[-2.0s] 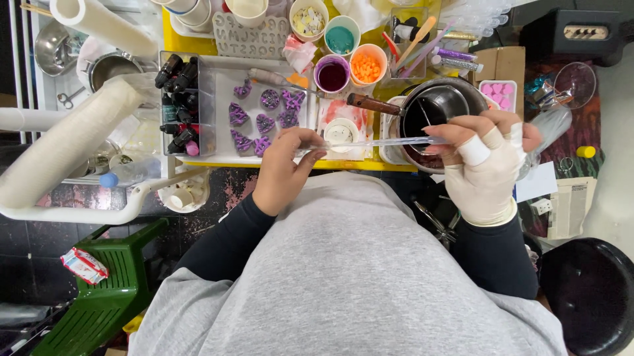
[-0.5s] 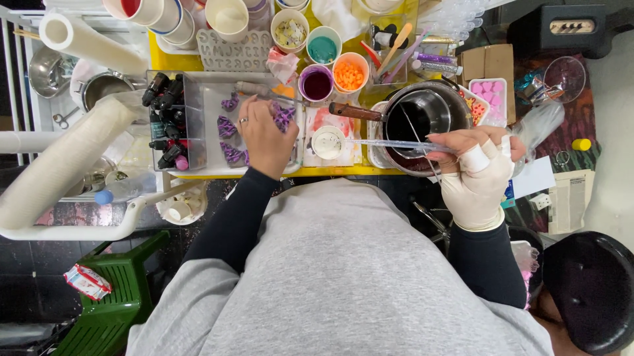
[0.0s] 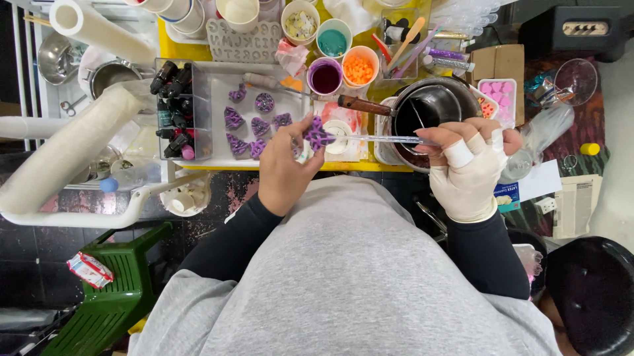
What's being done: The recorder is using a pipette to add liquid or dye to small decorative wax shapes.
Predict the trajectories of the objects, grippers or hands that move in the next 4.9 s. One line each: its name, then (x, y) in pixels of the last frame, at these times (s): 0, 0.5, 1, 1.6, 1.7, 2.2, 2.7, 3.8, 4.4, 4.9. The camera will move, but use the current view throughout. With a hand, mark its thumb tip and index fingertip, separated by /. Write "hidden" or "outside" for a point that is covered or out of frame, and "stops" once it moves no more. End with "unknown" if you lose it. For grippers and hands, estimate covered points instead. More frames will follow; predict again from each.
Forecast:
left hand: (321, 149)/(304, 130) (329, 151)/(314, 130) (330, 150)/(311, 135) (331, 149)/(314, 131) (331, 149)/(307, 139) (329, 148)/(305, 139) (329, 147)/(311, 128) (328, 146)/(309, 114) stops
right hand: (421, 141)/(424, 140) (423, 142)/(416, 140) (425, 140)/(421, 140) (419, 142)/(416, 141) (419, 142)/(416, 139) (415, 144)/(415, 143) (419, 147)/(414, 140) (420, 149)/(421, 148) (414, 152)/(420, 145) (437, 149)/(428, 146)

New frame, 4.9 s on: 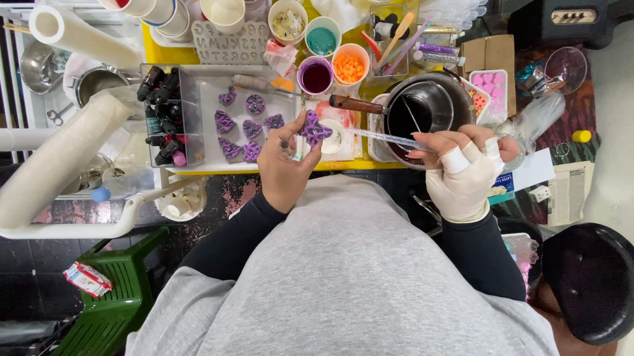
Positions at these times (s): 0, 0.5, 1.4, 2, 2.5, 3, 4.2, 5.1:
clear plastic pipette: (388, 138) (386, 141) (395, 140) (363, 155) (337, 158) (339, 156) (379, 142) (376, 142)
purple star-shaped wax piece: (314, 130) (317, 131) (320, 137) (321, 142) (326, 144) (324, 142) (318, 135) (316, 132)
small glass bottle: (287, 146) (291, 147) (299, 155) hidden hidden hidden (296, 154) (297, 154)
left hand: (319, 145)/(300, 117) (321, 147)/(302, 118) (320, 152)/(299, 153) (314, 159)/(315, 137) (317, 165)/(322, 132) (318, 163)/(319, 129) (321, 151)/(295, 153) (317, 147)/(294, 153)
right hand: (430, 146)/(421, 144) (424, 149)/(415, 145) (426, 140)/(432, 142) (403, 153)/(404, 145) (374, 156)/(359, 146) (384, 157)/(365, 138) (421, 144)/(420, 144) (411, 147)/(416, 147)

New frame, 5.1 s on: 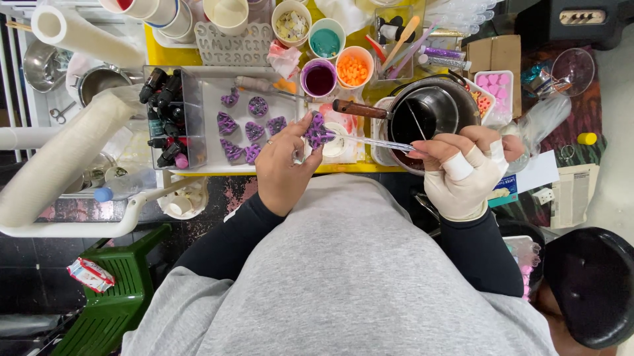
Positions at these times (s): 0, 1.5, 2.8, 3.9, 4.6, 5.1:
purple star-shaped wax piece: (318, 132) (318, 133) (320, 136) (323, 152) (320, 149) (320, 143)
small glass bottle: (298, 154) (300, 155) (300, 159) (301, 172) (299, 169) (297, 166)
left hand: (318, 146)/(296, 153) (320, 147)/(298, 153) (319, 151)/(298, 154) (325, 167)/(301, 170) (321, 161)/(297, 169) (323, 156)/(298, 165)
right hand: (414, 148)/(418, 147) (421, 159)/(425, 154) (409, 160)/(417, 149) (412, 149)/(411, 147) (407, 153)/(411, 151) (410, 155)/(413, 155)

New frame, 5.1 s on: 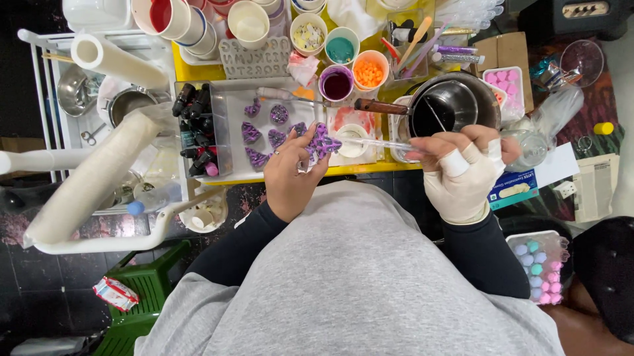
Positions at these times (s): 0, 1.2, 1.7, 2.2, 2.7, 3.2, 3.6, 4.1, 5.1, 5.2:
clear plastic pipette: (381, 143) (366, 166) (340, 166) (336, 165) (342, 165) (382, 156) (372, 152) (367, 152) stops
left hand: (327, 155)/(302, 165) (322, 165)/(307, 163) (321, 166)/(310, 160) (320, 169)/(308, 160) (320, 169)/(308, 162) (318, 157)/(308, 134) (320, 155)/(295, 164) stops
right hand: (412, 149)/(415, 148) (397, 162)/(405, 156) (358, 167)/(366, 156) (357, 169)/(357, 159) (374, 167)/(370, 151) (422, 162)/(420, 152) (403, 157)/(407, 150) (397, 153)/(404, 154) (393, 155)/(405, 148) (394, 157)/(403, 148)

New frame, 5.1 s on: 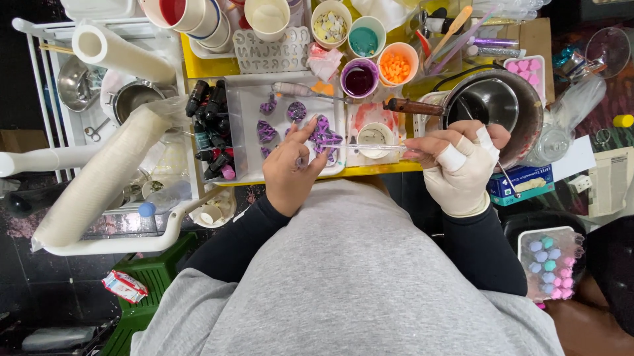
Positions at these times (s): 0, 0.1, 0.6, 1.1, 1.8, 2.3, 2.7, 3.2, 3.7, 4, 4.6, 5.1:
clear plastic pipette: (371, 146) (371, 146) (371, 145) (382, 145) (377, 138) (372, 142) (372, 138) (371, 142) (376, 146) (380, 142) (383, 145) (390, 149)
right hand: (401, 150)/(414, 144) (402, 152)/(412, 143) (400, 148)/(412, 146) (416, 146)/(426, 146) (403, 140)/(415, 141) (422, 141)/(412, 139) (422, 138)/(407, 131) (423, 144)/(408, 132) (421, 144)/(412, 138) (420, 144)/(418, 141) (426, 153)/(417, 146) (411, 165)/(423, 157)

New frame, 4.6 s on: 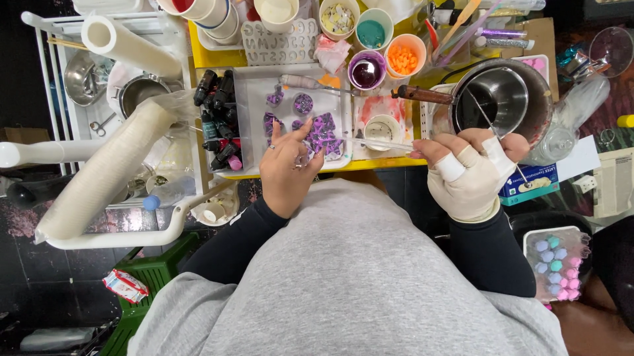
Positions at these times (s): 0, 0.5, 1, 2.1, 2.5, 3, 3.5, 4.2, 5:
clear plastic pipette: (384, 144) (391, 148) (385, 160) (395, 152) (401, 152) (382, 149) (356, 149) (333, 153) (354, 144)
small glass bottle: (299, 160) (292, 160) (291, 160) (292, 159) (311, 156) (314, 156) hidden hidden (312, 155)
left hand: (321, 152)/(301, 158) (318, 148)/(293, 160) (321, 146)/(294, 160) (319, 146)/(293, 157) (327, 152)/(306, 159) (328, 153)/(310, 157) (330, 156)/(315, 154) (328, 157)/(316, 151) (326, 152)/(320, 131)
right hand: (427, 152)/(418, 145) (412, 164)/(424, 156) (399, 175)/(409, 165) (407, 169)/(416, 159) (438, 152)/(428, 133) (425, 145)/(425, 138) (402, 153)/(397, 138) (372, 157)/(356, 142) (398, 145)/(382, 123)

